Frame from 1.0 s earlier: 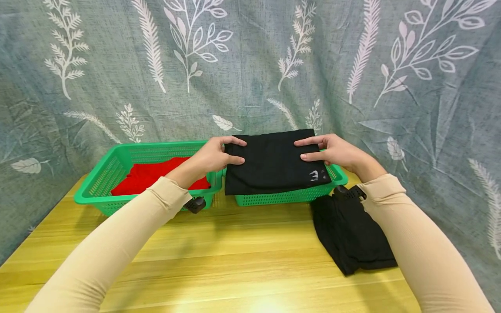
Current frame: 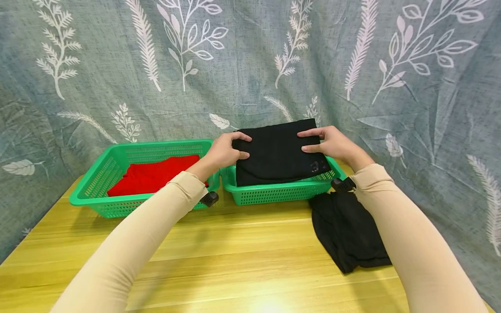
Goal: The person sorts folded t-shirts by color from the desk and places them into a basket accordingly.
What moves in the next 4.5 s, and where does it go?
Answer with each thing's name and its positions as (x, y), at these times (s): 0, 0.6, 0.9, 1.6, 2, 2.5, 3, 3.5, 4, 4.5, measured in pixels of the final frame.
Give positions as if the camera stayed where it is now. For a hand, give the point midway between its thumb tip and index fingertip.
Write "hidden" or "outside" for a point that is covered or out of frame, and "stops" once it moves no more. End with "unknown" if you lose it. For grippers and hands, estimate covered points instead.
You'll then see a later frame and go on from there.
folded black t-shirt with small logo: (279, 153) (277, 157) (274, 160) (266, 170) stops
plain folded black t-shirt: (354, 231) (354, 231) (354, 231) (354, 231) (354, 231) (354, 231) (357, 229) (338, 231) (296, 237) (271, 240)
left hand: (256, 149) (254, 153) (251, 157) (249, 159) (260, 168) (277, 188) (291, 214) (291, 223) (279, 227) (254, 228)
right hand: (303, 143) (299, 148) (297, 153) (310, 157) (334, 168) (366, 191) (375, 211) (357, 218) (322, 225) (300, 230)

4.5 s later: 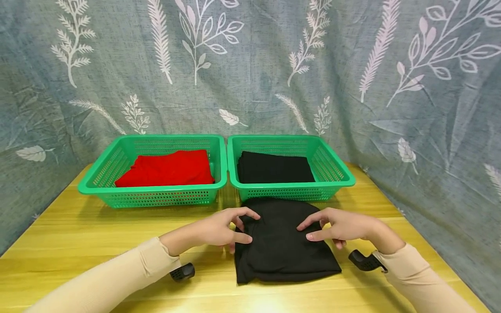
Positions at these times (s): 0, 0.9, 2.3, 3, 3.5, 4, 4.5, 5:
plain folded black t-shirt: (283, 241) (262, 243) (262, 242) (265, 240) (269, 229) (272, 209) (278, 186) (281, 166)
left hand: (262, 227) (248, 232) (252, 235) (255, 232) (257, 222) (260, 203) (264, 180) (268, 161)
right hand: (307, 231) (293, 235) (285, 238) (290, 234) (296, 224) (301, 205) (304, 183) (305, 163)

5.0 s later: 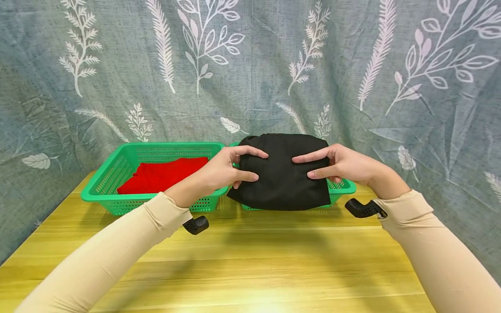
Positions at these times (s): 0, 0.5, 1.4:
plain folded black t-shirt: (281, 172) (283, 162) (283, 163)
left hand: (268, 167) (273, 157) (275, 161)
right hand: (305, 169) (305, 158) (303, 157)

